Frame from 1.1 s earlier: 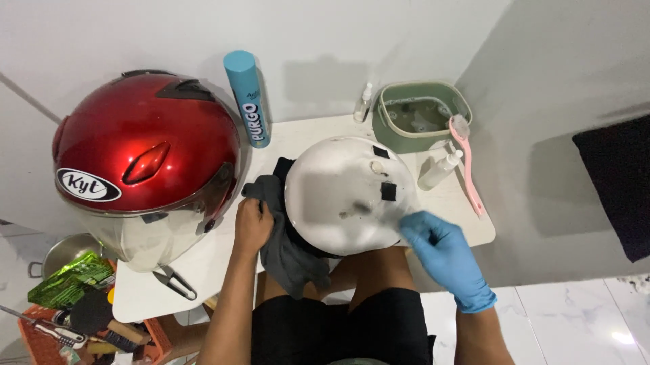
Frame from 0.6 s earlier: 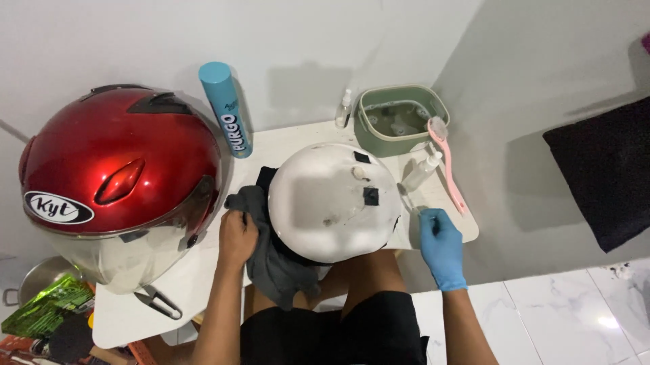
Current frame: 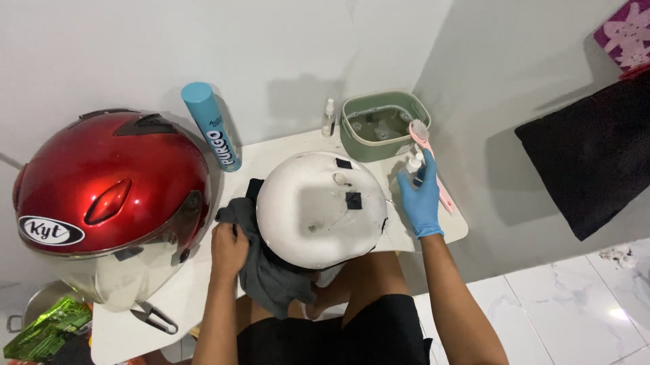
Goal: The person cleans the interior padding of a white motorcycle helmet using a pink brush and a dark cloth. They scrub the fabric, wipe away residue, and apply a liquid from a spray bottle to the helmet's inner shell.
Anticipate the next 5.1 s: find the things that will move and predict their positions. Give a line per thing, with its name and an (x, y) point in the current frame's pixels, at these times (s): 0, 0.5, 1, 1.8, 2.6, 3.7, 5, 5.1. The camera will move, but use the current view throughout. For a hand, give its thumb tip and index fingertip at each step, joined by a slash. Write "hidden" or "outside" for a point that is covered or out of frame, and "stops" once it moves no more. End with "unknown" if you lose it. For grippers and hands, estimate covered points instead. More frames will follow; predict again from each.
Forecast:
small clear toothbrush: hidden hidden (399, 217) hidden hidden (395, 155) (383, 225) (382, 217)
clear spray bottle with white nozzle (larger): (414, 168) (402, 216) (376, 235) (376, 228) (409, 169) (403, 177) stops
left hand: (234, 226)/(244, 230) (233, 227)/(243, 234) (233, 227)/(240, 240) (232, 226)/(240, 235) (230, 223)/(235, 239) (232, 225)/(241, 235) (234, 228)/(233, 244) (234, 228)/(233, 245)
right hand: (398, 177)/(428, 154) (394, 218)/(397, 189) (368, 242)/(368, 212) (366, 226)/(375, 198) (399, 163)/(407, 155) (413, 173)/(410, 167) (399, 234)/(393, 224) (397, 240)/(392, 229)

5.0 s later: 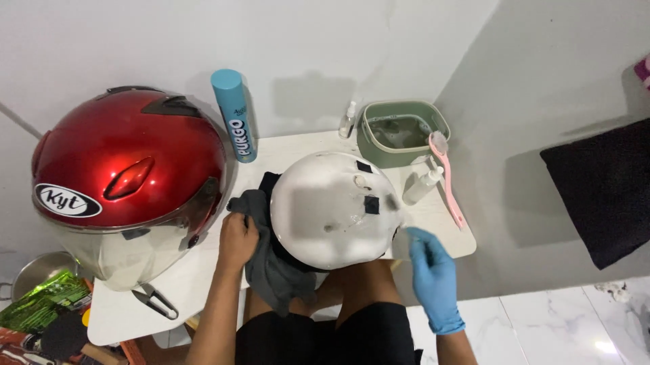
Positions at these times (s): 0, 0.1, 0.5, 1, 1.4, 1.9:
small clear toothbrush: (400, 231) (399, 223) (405, 222) (391, 253) (396, 244) (399, 229)
right hand: (416, 241)/(410, 231) (413, 247)/(408, 236) (412, 247)/(407, 239) (396, 270)/(393, 259) (396, 272)/(393, 265) (405, 251)/(401, 239)

